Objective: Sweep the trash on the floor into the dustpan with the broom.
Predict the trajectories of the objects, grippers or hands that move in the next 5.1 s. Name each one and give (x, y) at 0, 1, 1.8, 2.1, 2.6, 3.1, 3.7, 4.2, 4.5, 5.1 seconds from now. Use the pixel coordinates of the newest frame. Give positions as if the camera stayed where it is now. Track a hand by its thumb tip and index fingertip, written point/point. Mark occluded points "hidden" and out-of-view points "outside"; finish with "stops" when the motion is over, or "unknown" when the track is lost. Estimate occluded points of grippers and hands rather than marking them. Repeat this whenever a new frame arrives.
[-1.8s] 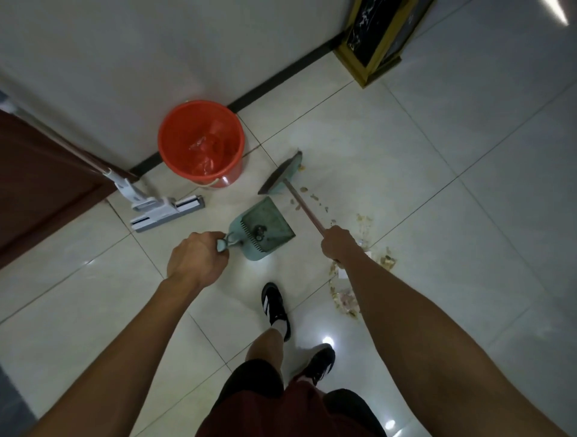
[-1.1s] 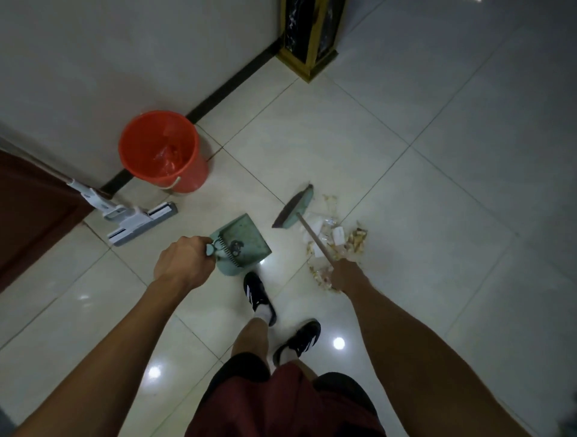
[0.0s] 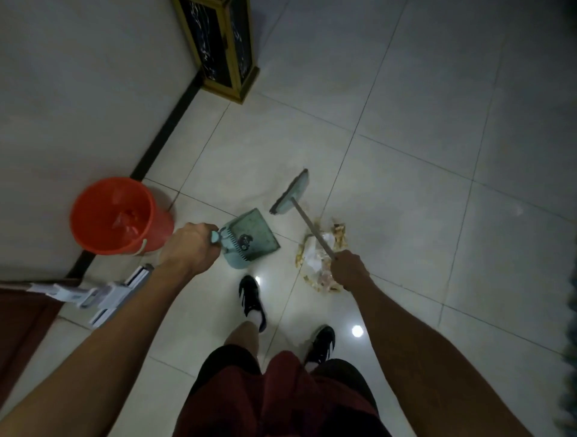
green broom with yellow-tipped handle: (298, 208) (309, 258) (340, 205) (331, 222) (319, 247) (344, 255) (333, 286) (297, 251) (279, 241) (267, 233)
green long-handled dustpan: (247, 239) (246, 245) (278, 185) (277, 188) (257, 214) (264, 209) (281, 209) (277, 207) (268, 207) (246, 202)
pile of peel scraps and crumpled tissue: (322, 257) (322, 257) (322, 257) (322, 257) (322, 257) (322, 257) (322, 257) (302, 242) (290, 234) (280, 228)
left hand: (216, 244)/(213, 247) (215, 234)/(212, 237) (241, 169)/(245, 172) (247, 171)/(247, 172) (235, 198)/(233, 198) (243, 193)/(238, 194) (255, 186)/(257, 189) (257, 184)/(255, 187) (252, 188)/(248, 190) (231, 181)/(227, 182)
right hand: (335, 262)/(336, 264) (314, 324)/(316, 322) (322, 250)/(322, 252) (301, 267)/(301, 268) (285, 301)/(287, 300) (291, 301)/(291, 301) (291, 314)/(300, 318) (253, 292)/(263, 288) (232, 289)/(242, 285) (221, 298)/(239, 290)

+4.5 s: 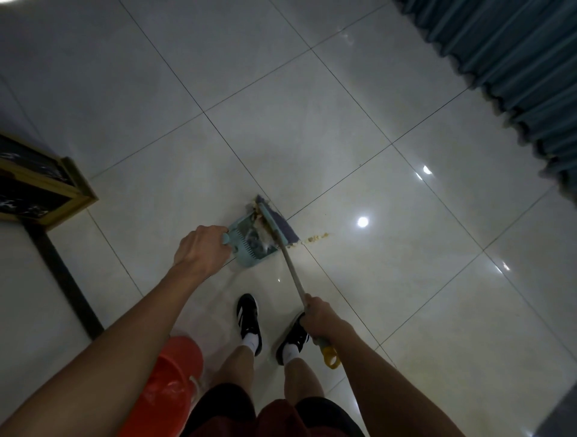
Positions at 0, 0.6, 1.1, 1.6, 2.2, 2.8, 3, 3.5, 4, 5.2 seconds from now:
green broom with yellow-tipped handle: (283, 248) (273, 255) (248, 226) (211, 217) (261, 239) (310, 272) (320, 261) (352, 257) (310, 269) (253, 251)
green long-handled dustpan: (251, 240) (234, 259) (194, 271) (172, 257) (206, 265) (248, 284) (255, 287) (246, 285) (239, 277) (188, 282)
pile of peel scraps and crumpled tissue: (265, 231) (256, 237) (229, 254) (217, 255) (230, 255) (248, 256) (251, 255) (245, 257) (249, 256) (228, 248)
left hand: (221, 245)/(222, 251) (202, 262)/(201, 268) (160, 268)/(157, 270) (133, 264)/(134, 267) (174, 267)/(174, 269) (215, 286)/(218, 286) (224, 291)/(225, 292) (211, 286)/(212, 288) (204, 277)/(201, 284) (166, 293)/(163, 287)
right hand: (305, 317)/(304, 305) (312, 334)/(311, 311) (282, 293)/(284, 270) (237, 258)/(242, 251) (294, 292)/(291, 296) (349, 329)/(341, 330) (353, 323)/(349, 324) (368, 324)/(367, 317) (328, 337)/(328, 325) (305, 326)/(307, 299)

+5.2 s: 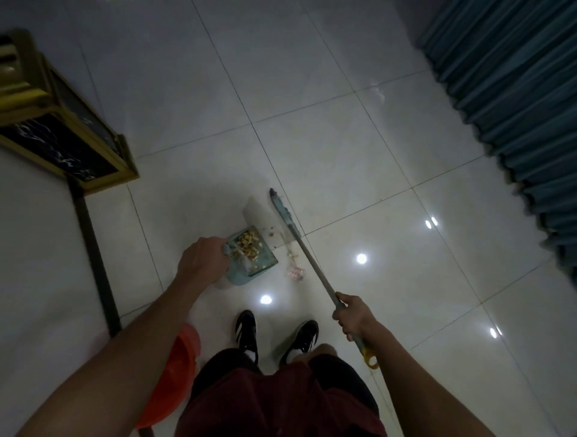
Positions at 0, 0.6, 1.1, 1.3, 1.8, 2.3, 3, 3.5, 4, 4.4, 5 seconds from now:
green broom with yellow-tipped handle: (301, 243) (317, 214) (318, 241) (328, 264) (338, 269) (318, 271) (386, 270) (350, 229) (362, 246) (415, 286) (417, 296)
green long-handled dustpan: (248, 255) (275, 261) (293, 292) (305, 314) (329, 342) (349, 337) (425, 335) (413, 311) (406, 303) (429, 317) (463, 345)
pile of peel scraps and crumpled tissue: (250, 247) (272, 255) (290, 287) (300, 309) (323, 337) (344, 336) (420, 335) (408, 311) (402, 305) (424, 315) (458, 345)
left hand: (229, 259)/(226, 255) (246, 283)/(246, 284) (272, 325)/(273, 329) (287, 350)/(285, 351) (315, 384)/(314, 386) (367, 386)/(363, 386) (440, 370)/(443, 370) (431, 344)/(427, 342) (420, 333)/(419, 333) (441, 339)/(439, 338) (480, 373)/(476, 370)
right hand: (338, 316)/(340, 295) (358, 249)/(352, 243) (366, 263)/(364, 259) (383, 282)/(379, 278) (401, 275)/(397, 275) (367, 244)/(358, 244) (432, 235)/(422, 236) (395, 205)/(390, 205) (404, 221)/(398, 221) (445, 248)/(457, 250) (460, 243)/(447, 250)

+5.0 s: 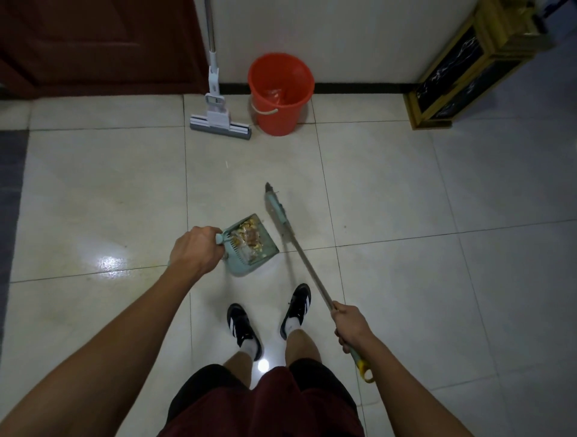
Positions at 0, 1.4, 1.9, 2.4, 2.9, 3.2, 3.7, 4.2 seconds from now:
green broom with yellow-tipped handle: (295, 242) (285, 214) (276, 224) (256, 263) (289, 244) (281, 261) (238, 260) (225, 234)
green long-handled dustpan: (247, 244) (226, 249) (224, 248) (219, 258) (212, 267) (209, 269) (194, 277) (178, 283)
pile of peel scraps and crumpled tissue: (249, 239) (229, 243) (228, 243) (221, 252) (213, 261) (211, 263) (197, 271) (182, 277)
left hand: (219, 245)/(220, 246) (192, 251)/(189, 255) (190, 252)/(189, 256) (188, 257)/(187, 262) (178, 266)/(179, 270) (174, 271)/(172, 276) (158, 278)/(158, 284) (138, 292)/(135, 301)
right hand: (338, 311)/(329, 302) (326, 274)/(326, 266) (313, 271)/(314, 270) (307, 312)/(300, 306) (323, 300)/(320, 294) (302, 308)/(300, 312) (281, 308)/(276, 313) (265, 269)/(268, 267)

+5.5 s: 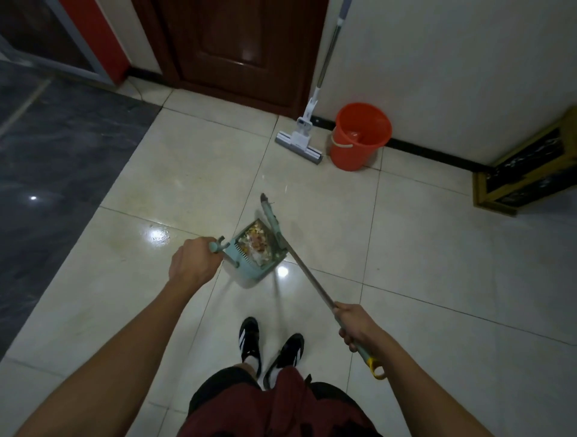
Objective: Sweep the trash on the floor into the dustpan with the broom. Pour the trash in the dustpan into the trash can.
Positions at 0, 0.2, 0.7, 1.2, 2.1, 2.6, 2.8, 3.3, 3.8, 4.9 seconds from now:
green broom with yellow-tipped handle: (291, 250) (307, 239) (357, 226) (430, 201) (447, 139) (456, 131) (459, 132) (469, 133) (469, 137) (446, 160)
green long-handled dustpan: (254, 250) (263, 236) (299, 204) (387, 145) (421, 50) (436, 46) (441, 46) (454, 47) (456, 50) (449, 61)
pile of peel scraps and crumpled tissue: (257, 243) (265, 231) (303, 200) (392, 140) (427, 46) (446, 55) (448, 64) (459, 78) (355, 143) (355, 143)
left hand: (218, 254)/(217, 259) (226, 241)/(226, 245) (265, 195)/(261, 201) (335, 125)/(331, 130) (395, 55)/(399, 52) (419, 65)/(420, 67) (426, 66)/(425, 68) (439, 86)/(436, 88) (451, 88)/(445, 90) (424, 91)/(425, 90)
right hand: (340, 310)/(330, 304) (347, 303)/(338, 295) (371, 292)/(363, 287) (429, 250)/(422, 250) (455, 177)/(451, 178) (464, 166)/(461, 165) (468, 165)/(465, 165) (476, 165)/(473, 163) (477, 169)/(473, 168) (447, 192)/(447, 191)

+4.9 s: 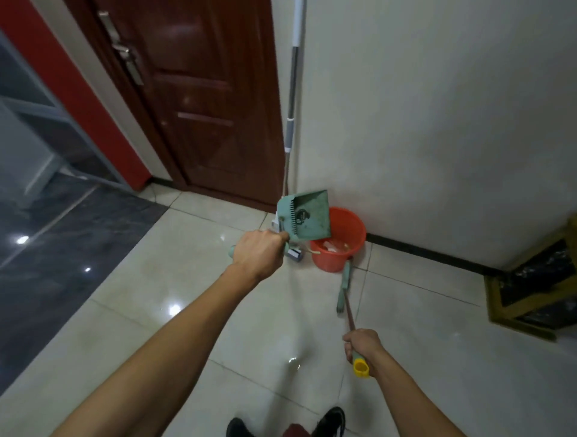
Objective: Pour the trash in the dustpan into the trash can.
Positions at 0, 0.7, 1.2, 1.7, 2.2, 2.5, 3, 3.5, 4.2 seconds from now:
green broom with yellow-tipped handle: (347, 305) (191, 361) (140, 380) (171, 428) outside outside outside outside outside
green long-handled dustpan: (302, 216) (112, 350) (48, 436) outside outside outside outside outside outside
left hand: (274, 248)/(281, 244) (77, 393)/(91, 376) outside outside outside outside outside outside outside
right hand: (347, 346)/(346, 345) (210, 402)/(209, 406) (157, 429)/(158, 421) outside outside outside outside outside outside

